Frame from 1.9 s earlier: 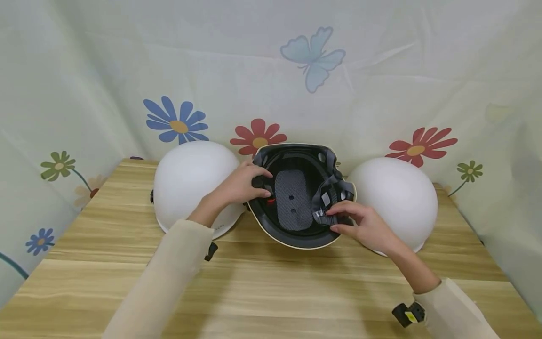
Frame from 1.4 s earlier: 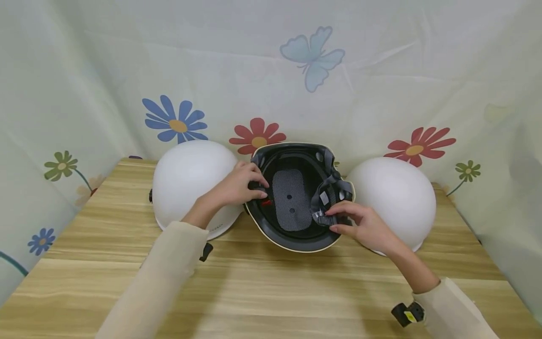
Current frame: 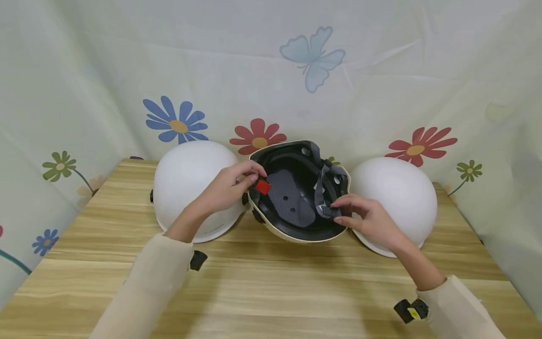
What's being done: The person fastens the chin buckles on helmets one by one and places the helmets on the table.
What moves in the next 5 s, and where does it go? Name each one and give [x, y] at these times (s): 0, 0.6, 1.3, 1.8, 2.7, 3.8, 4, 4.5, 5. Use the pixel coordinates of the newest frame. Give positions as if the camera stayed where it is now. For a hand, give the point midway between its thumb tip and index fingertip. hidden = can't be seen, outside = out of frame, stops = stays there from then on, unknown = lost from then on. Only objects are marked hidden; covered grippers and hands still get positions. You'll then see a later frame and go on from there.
left hand: [256, 178] [271, 188] [273, 187] [279, 194] [279, 188] stops
right hand: [327, 212] [307, 205] [293, 203] [294, 199] [294, 196] [296, 196] [295, 196] [293, 196] [299, 199]

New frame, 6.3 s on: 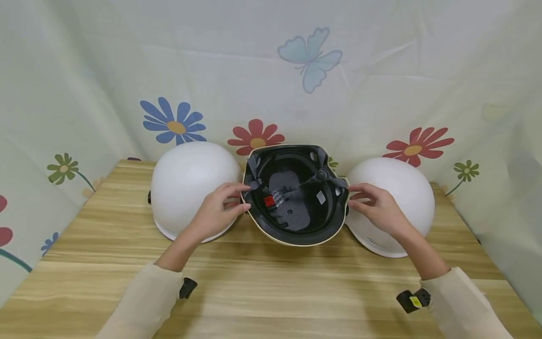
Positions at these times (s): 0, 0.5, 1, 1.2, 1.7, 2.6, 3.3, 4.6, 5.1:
cream helmet: [296, 195] [298, 196] [297, 192] [298, 192] [299, 192] [300, 187] [300, 188] [306, 186] [301, 187]
left hand: [245, 197] [247, 198] [255, 199] [257, 199] [256, 195] [265, 191] [267, 190] [265, 194] [256, 192]
right hand: [340, 196] [338, 191] [290, 222] [285, 227] [288, 223] [312, 186] [313, 194] [336, 179] [340, 184]

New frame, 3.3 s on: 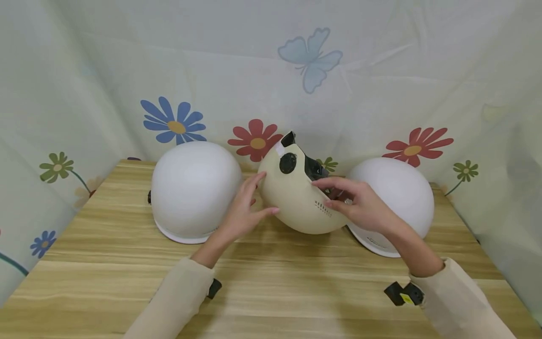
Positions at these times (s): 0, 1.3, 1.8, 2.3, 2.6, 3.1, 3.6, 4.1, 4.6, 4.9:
cream helmet: [301, 187] [306, 186] [301, 186] [299, 194] [296, 197] stops
left hand: [267, 190] [265, 194] [256, 191] [256, 195] [257, 196] [258, 199] [257, 201] [227, 204] [160, 202] [158, 205]
right hand: [313, 193] [336, 179] [340, 184] [334, 204] [332, 213] [330, 217] [330, 217] [332, 209] [310, 205] [279, 217]

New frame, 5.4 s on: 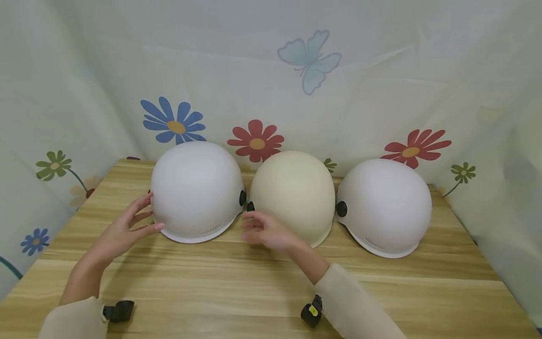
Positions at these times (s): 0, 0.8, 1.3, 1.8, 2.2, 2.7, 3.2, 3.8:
right hand: [237, 225] [229, 223] [228, 222] [229, 222] [228, 218] [234, 198] stops

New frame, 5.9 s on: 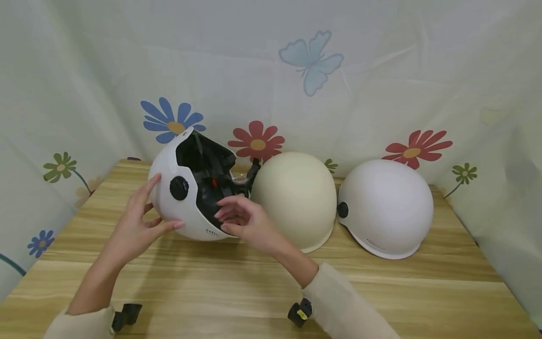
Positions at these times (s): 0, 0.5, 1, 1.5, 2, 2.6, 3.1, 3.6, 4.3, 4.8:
white helmet: [199, 186] [197, 186] [194, 189] [190, 189] [191, 189] [194, 196] [196, 198] [200, 202] stops
left hand: [168, 196] [166, 188] [174, 187] [148, 190] [140, 196] [143, 199] [146, 199] stops
right hand: [216, 216] [222, 225] [220, 229] [222, 229] [220, 233] [242, 207] [236, 209] [214, 223] [214, 230] [220, 230]

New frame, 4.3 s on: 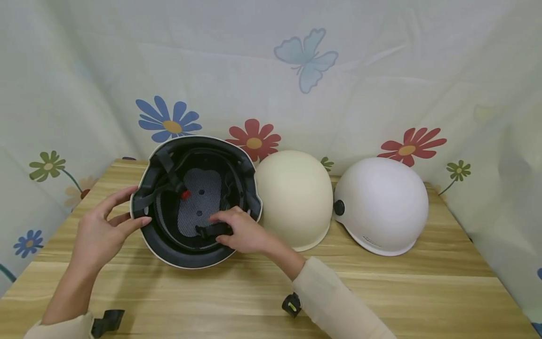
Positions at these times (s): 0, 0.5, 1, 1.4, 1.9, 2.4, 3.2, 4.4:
right hand: [210, 229] [216, 228] [216, 233] [234, 222] [264, 220] [247, 236] [247, 240] [248, 234]

